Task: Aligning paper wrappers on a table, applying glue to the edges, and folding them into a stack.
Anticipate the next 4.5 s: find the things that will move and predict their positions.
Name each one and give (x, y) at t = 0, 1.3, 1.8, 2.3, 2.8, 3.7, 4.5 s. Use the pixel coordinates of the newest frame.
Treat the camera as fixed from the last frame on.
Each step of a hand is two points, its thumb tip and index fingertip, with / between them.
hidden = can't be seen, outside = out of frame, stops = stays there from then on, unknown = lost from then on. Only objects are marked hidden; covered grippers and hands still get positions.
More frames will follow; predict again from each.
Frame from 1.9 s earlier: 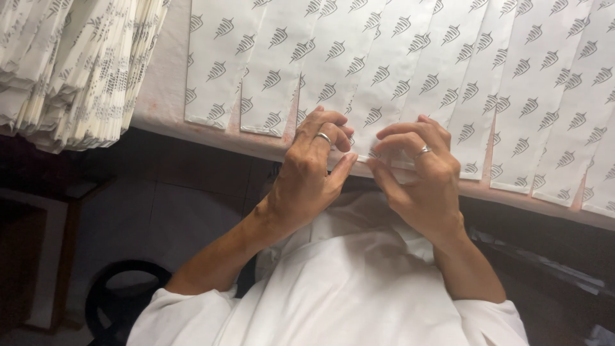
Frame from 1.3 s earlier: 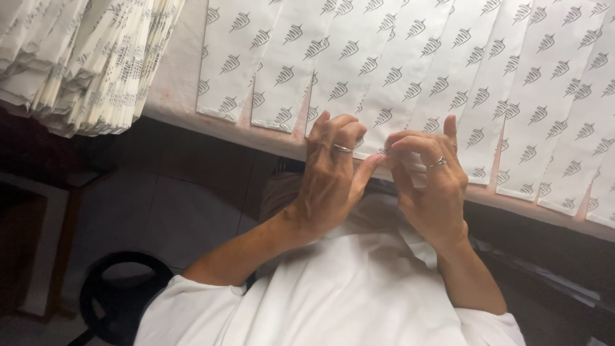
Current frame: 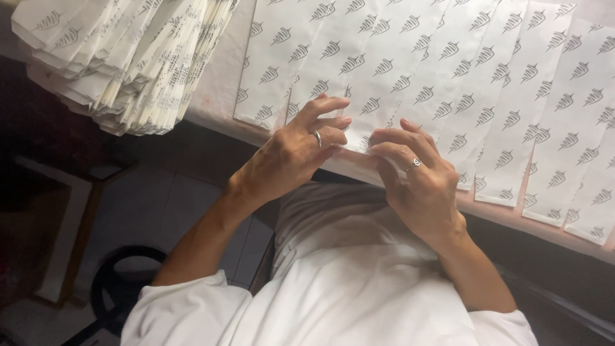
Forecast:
left hand: (343, 151)/(349, 144) (344, 150)/(337, 154) (342, 150)/(335, 144) (353, 149)/(338, 132) (339, 143)/(329, 134) (288, 137)/(291, 129) (287, 130)/(284, 127)
right hand: (375, 156)/(371, 148) (366, 157)/(369, 163) (361, 155)/(368, 150) (369, 155)/(367, 151) (373, 189)/(345, 170) (381, 170)/(360, 169) (314, 142)/(310, 135)

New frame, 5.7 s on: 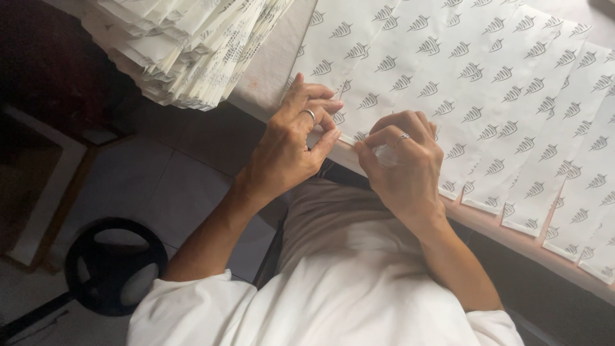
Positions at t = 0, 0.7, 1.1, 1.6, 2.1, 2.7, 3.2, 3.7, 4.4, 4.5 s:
left hand: (340, 132)/(331, 132) (365, 143)/(341, 108) (326, 119)/(329, 114) (288, 111)/(286, 87) (286, 105)/(285, 97) (283, 105)/(274, 58) (285, 100)/(273, 110) (285, 100)/(279, 83) (299, 107)/(267, 71) (289, 105)/(263, 73)
right hand: (360, 142)/(365, 148) (366, 145)/(368, 136) (368, 147)/(371, 141) (308, 123)/(310, 107) (313, 115)/(313, 113) (314, 112)/(311, 123) (310, 112)/(314, 124) (298, 116)/(314, 108) (321, 118)/(314, 115) (321, 117)/(316, 112)

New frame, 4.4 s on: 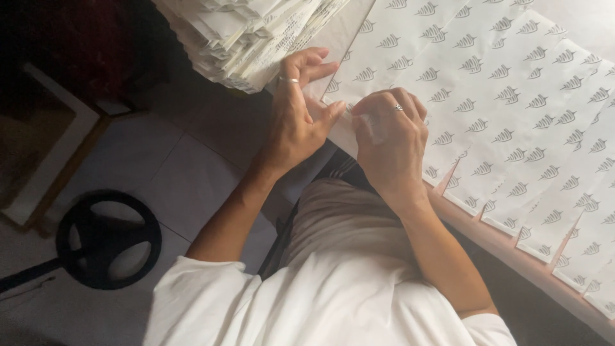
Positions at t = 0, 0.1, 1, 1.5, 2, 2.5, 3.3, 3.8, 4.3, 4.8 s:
batch of folded leaf-print paper wrappers: (548, 142) (548, 142) (548, 142) (548, 142) (548, 142) (548, 142) (548, 142) (506, 138) (501, 135) (511, 146)
left hand: (343, 103)/(321, 64) (332, 101)/(316, 65) (326, 89)/(318, 66) (350, 105)/(321, 68) (331, 86)/(320, 64) (351, 81)/(342, 81) (434, 93)/(419, 103) (435, 51)/(381, 49) (448, 51)/outside (539, 130)/(505, 74)
right hand: (361, 117)/(357, 113) (362, 117)/(359, 111) (359, 151)/(347, 133) (366, 151)/(352, 132) (357, 161)/(347, 129) (391, 180)/(402, 160) outside outside outside outside

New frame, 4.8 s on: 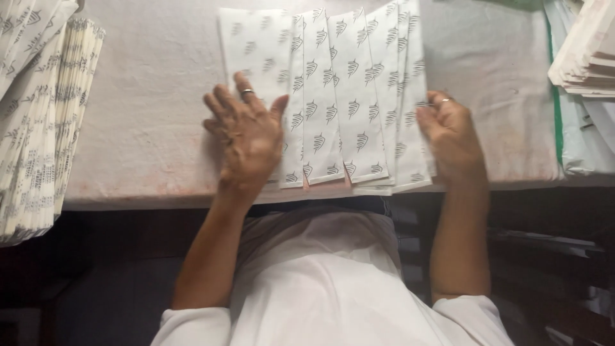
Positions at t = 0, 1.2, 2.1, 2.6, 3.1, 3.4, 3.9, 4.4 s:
batch of folded leaf-print paper wrappers: (329, 101) (295, 72) (316, 102) (321, 116) (319, 134) (316, 137) (310, 138) (311, 139)
left hand: (284, 96)/(235, 75) (261, 73)/(264, 57) (258, 132)/(211, 96) (277, 139)/(230, 101) (272, 136)/(239, 105) (275, 139)/(241, 108) stops
right hand: (417, 110)/(406, 98) (343, 89)/(337, 85) (403, 105)/(411, 105) (443, 124)/(438, 85) (430, 122)/(429, 124) (430, 119)/(437, 120) (429, 122)/(434, 124) (429, 126)/(434, 127)

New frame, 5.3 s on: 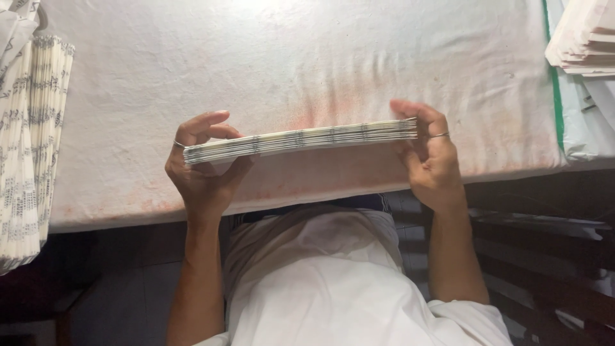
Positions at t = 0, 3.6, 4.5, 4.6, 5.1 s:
left hand: (259, 146)/(224, 119) (110, 241)/(118, 237) outside outside (227, 155)/(224, 156)
right hand: (399, 142)/(404, 107) outside (393, 132)/(346, 112) (372, 127)/(369, 128) (380, 143)/(377, 141)

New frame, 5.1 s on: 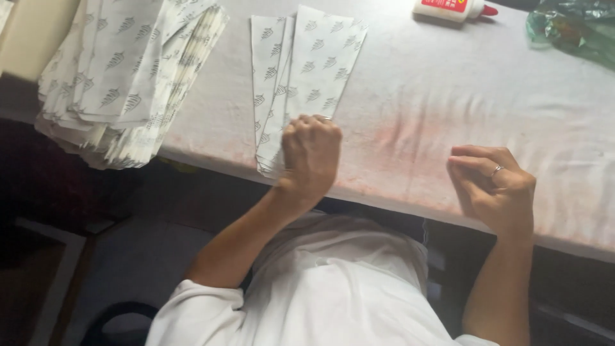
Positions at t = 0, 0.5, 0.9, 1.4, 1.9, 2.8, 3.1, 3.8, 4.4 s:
fanned bunch of leaf-print paper wrappers: (274, 91) (302, 93) stops
leaf-print paper wrapper: (322, 72) (463, 106) (473, 122) (508, 123) (511, 127) (515, 121) (530, 136) outside outside
leaf-print paper wrapper: hidden (405, 102) (416, 114) (425, 121) (425, 121) (425, 121) (430, 118) (451, 115) (451, 123)
left hand: (309, 136)/(306, 136) (411, 166)/(416, 160) (404, 155)/(420, 142) (462, 203)/(465, 202) (474, 198)/(466, 201) (455, 193)/(472, 179) (443, 207)/(446, 175) (439, 198)/(446, 188) (432, 205)/(432, 201)
right hand: (452, 166)/(452, 163) (438, 146)/(447, 143) (465, 146)/(479, 144) (486, 204)/(492, 199) (480, 201)/(485, 208) (480, 185)/(497, 184) (534, 195)/(545, 193) (606, 207)/outside (447, 204)/(444, 203)

